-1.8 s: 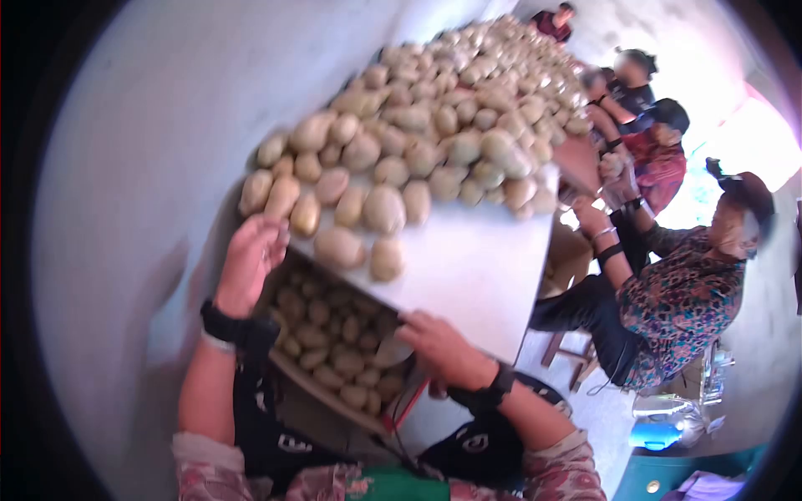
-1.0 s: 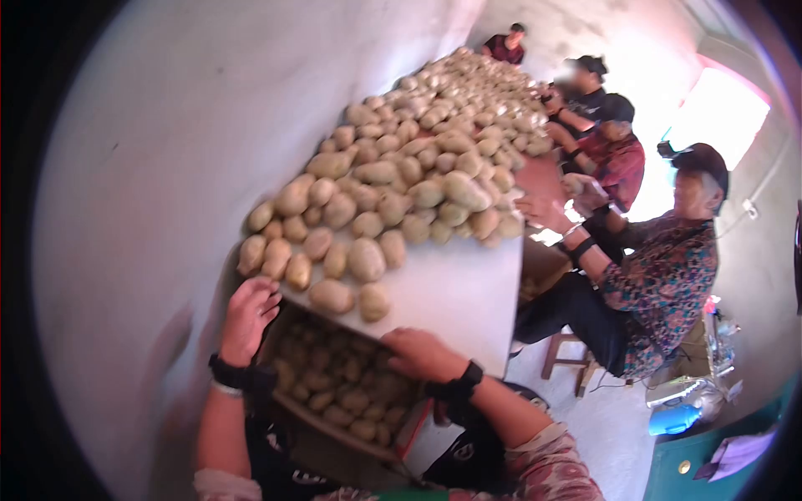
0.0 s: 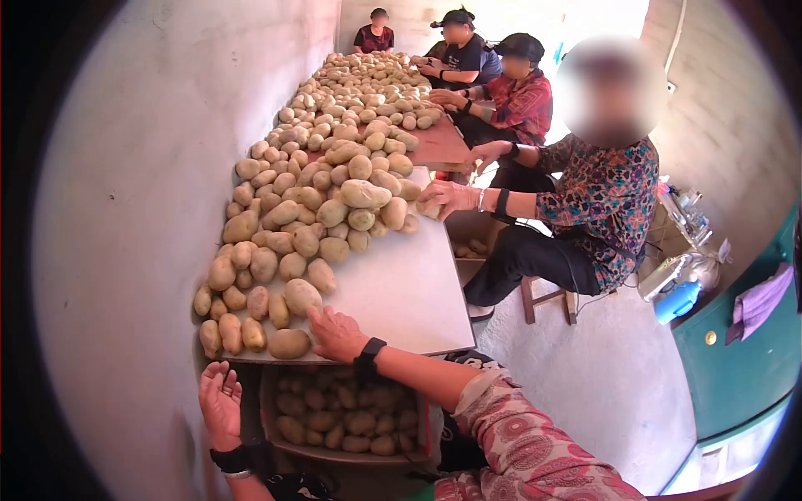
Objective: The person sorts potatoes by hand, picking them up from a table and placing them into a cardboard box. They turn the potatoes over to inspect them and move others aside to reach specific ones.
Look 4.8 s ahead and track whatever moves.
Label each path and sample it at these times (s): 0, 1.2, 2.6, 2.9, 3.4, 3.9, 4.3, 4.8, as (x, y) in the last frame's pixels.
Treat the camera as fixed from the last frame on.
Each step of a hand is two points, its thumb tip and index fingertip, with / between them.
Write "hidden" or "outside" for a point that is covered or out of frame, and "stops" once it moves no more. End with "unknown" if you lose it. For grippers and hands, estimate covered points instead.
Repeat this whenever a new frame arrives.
large pale potato: (302, 297) (302, 297) (302, 297) (298, 292) (297, 294) (367, 288) (351, 291) (333, 374)
left hand: (215, 374)/(212, 363) (205, 381)/(203, 369) (212, 379)/(210, 367) (236, 374)/(233, 360) (257, 371)/(251, 355) (242, 360)/(241, 349) (193, 369)/(191, 357) (184, 379)/(182, 368)
right hand: (317, 343)/(314, 314) (358, 316)/(351, 303) (307, 349)/(294, 324) (289, 348)/(287, 322) (304, 313)/(283, 296) (374, 290)/(364, 269) (346, 314)/(342, 275) (342, 392)/(312, 366)

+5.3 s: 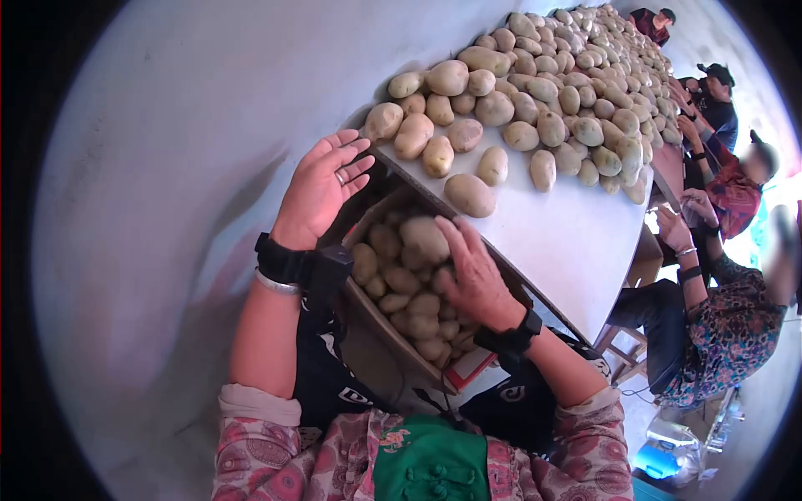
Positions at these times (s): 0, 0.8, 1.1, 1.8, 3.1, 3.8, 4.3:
oval tan potato: (470, 195) (464, 195) (466, 199) (442, 245) hidden hidden hidden
left hand: (351, 146)/(354, 136) (364, 149)/(379, 136) (388, 154)/(393, 143) (397, 140)/(399, 130) (393, 144)/(400, 137) (394, 172)/(400, 162) (375, 169)/(374, 147)
right hand: (451, 270)/(444, 220) (474, 219)/(482, 184) (476, 224)/(488, 189) (448, 279)/(443, 259) (473, 199)/(473, 182) (484, 331)/(484, 320) (510, 285)/(515, 252)

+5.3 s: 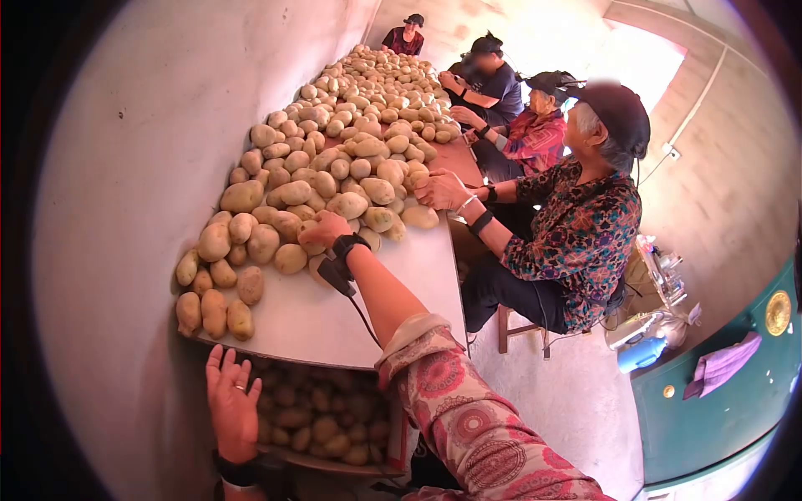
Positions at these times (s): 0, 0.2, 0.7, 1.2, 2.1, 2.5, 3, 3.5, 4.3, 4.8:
small round yellow potato: hidden hidden hidden hidden hidden hidden hidden (345, 252) (341, 329) (341, 364)
left hand: (228, 366)/(219, 344) (253, 355)/(240, 334) (290, 329)/(269, 315) (301, 324)/(284, 311) (271, 331)/(267, 320) (294, 336)/(286, 323) (306, 337)/(296, 308) (290, 307)/(278, 293) (231, 315)/(222, 306) (210, 326)/(204, 315)
right hand: (301, 240)/(315, 226) (302, 249)/(316, 231) (288, 263)/(312, 247) (282, 272)/(302, 261) (273, 222)/(296, 215) (281, 243)/(301, 234) (285, 279)/(302, 270) (351, 256)/(338, 245) (331, 344)/(330, 337) (347, 376)/(330, 370)

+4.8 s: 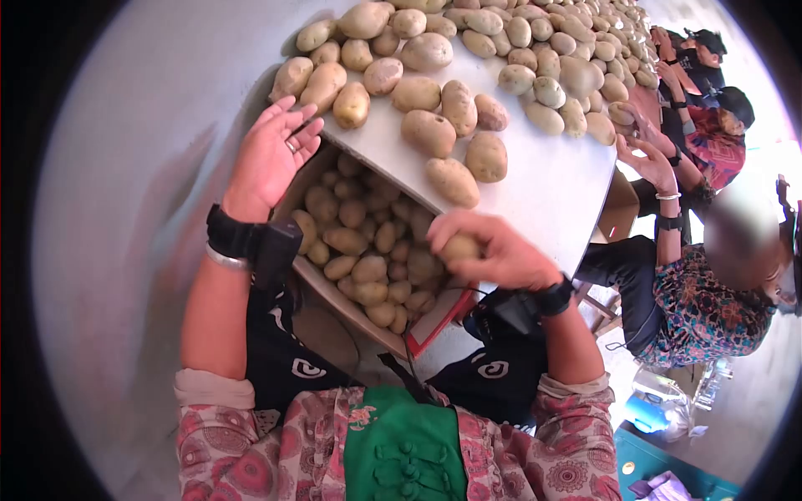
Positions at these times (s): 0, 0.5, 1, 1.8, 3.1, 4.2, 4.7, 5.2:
smooth oblong potato: (452, 182) (452, 182) (452, 182) (452, 182) (451, 204) hidden hidden hidden
plump tan potato: (486, 157) (486, 157) (486, 157) (486, 157) (513, 149) (531, 171) (447, 251) hidden
left hand: (293, 112)/(293, 99) (325, 108)/(323, 94) (339, 121)/(343, 102) (332, 126)/(338, 112) (464, 218)/(460, 181) (441, 252)/(446, 218) (415, 146)/(417, 142) (401, 141)/(401, 126)
right hand: (456, 268)/(439, 248) (426, 303)/(419, 285) (636, 324)/(634, 306) (475, 176)/(493, 151) (519, 165)/(539, 144) (534, 175)/(535, 159) (467, 271)/(439, 240) (444, 221)/(436, 196)

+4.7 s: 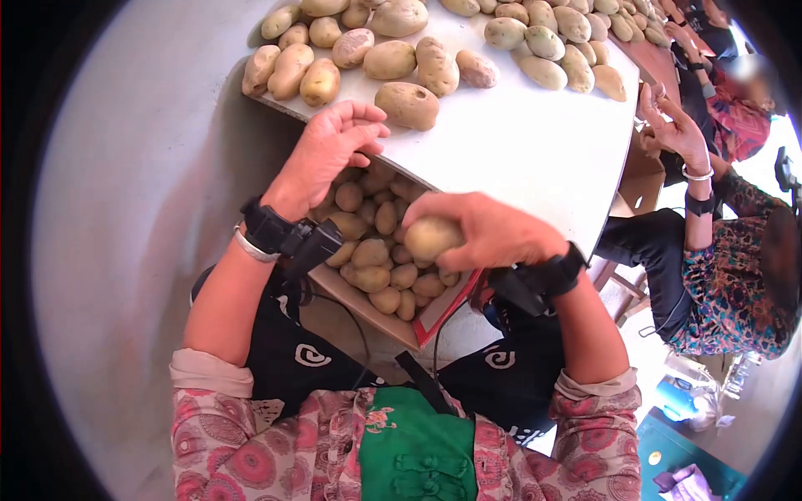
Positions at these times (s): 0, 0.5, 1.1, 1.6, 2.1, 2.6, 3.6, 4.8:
brown potato with dark eye: (407, 105) (407, 105) (399, 111) (402, 174) hidden hidden hidden hidden
long bumpy potato: (436, 65) (436, 65) (436, 65) (436, 65) (436, 65) (436, 65) (433, 142) (293, 123)
small reddish potato: (476, 69) (476, 69) (476, 69) (476, 69) (476, 69) (476, 74) hidden (505, 169)
left hand: (379, 125)/(385, 120) (360, 122)/(363, 106) (363, 100)/(378, 93) (347, 123)/(367, 121) (334, 117)/(345, 109) (315, 129)/(320, 118) (350, 164)/(354, 139) (266, 91)/(296, 94)
right hand: (448, 262)/(416, 228) (413, 207)/(405, 179) (423, 115)/(432, 96) (397, 206)/(389, 153) (425, 208)/(409, 189) (453, 93)/(485, 56) (425, 171)/(443, 137) (500, 185)/(498, 148)

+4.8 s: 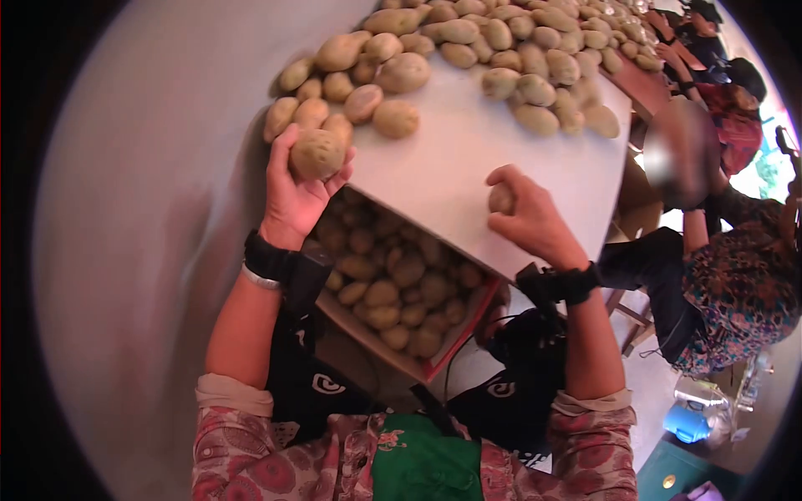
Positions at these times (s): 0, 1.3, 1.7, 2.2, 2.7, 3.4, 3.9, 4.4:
small reddish potato: (503, 199) (376, 294) hidden hidden hidden hidden hidden hidden
rounded golden potato: (396, 119) (396, 119) (396, 119) hidden hidden (470, 169) (347, 283) hidden
pinkish scuffed potato: (363, 103) (363, 103) (363, 103) (358, 98) hidden hidden (436, 178) (461, 193)
left hand: (295, 123)/(319, 129) (247, 160)/(251, 152) (239, 156)/(242, 147) (226, 150)/(228, 142) (248, 144)/(253, 137) (299, 145)/(304, 136) (287, 149)/(291, 141) (259, 160)/(259, 148)
right hand: (499, 213)/(496, 180) (379, 320)/(368, 293) (362, 207)/(359, 170) (366, 129)/(344, 103) (408, 152)/(384, 130) (483, 185)/(470, 141) (359, 231)/(361, 199) (459, 205)/(458, 177)

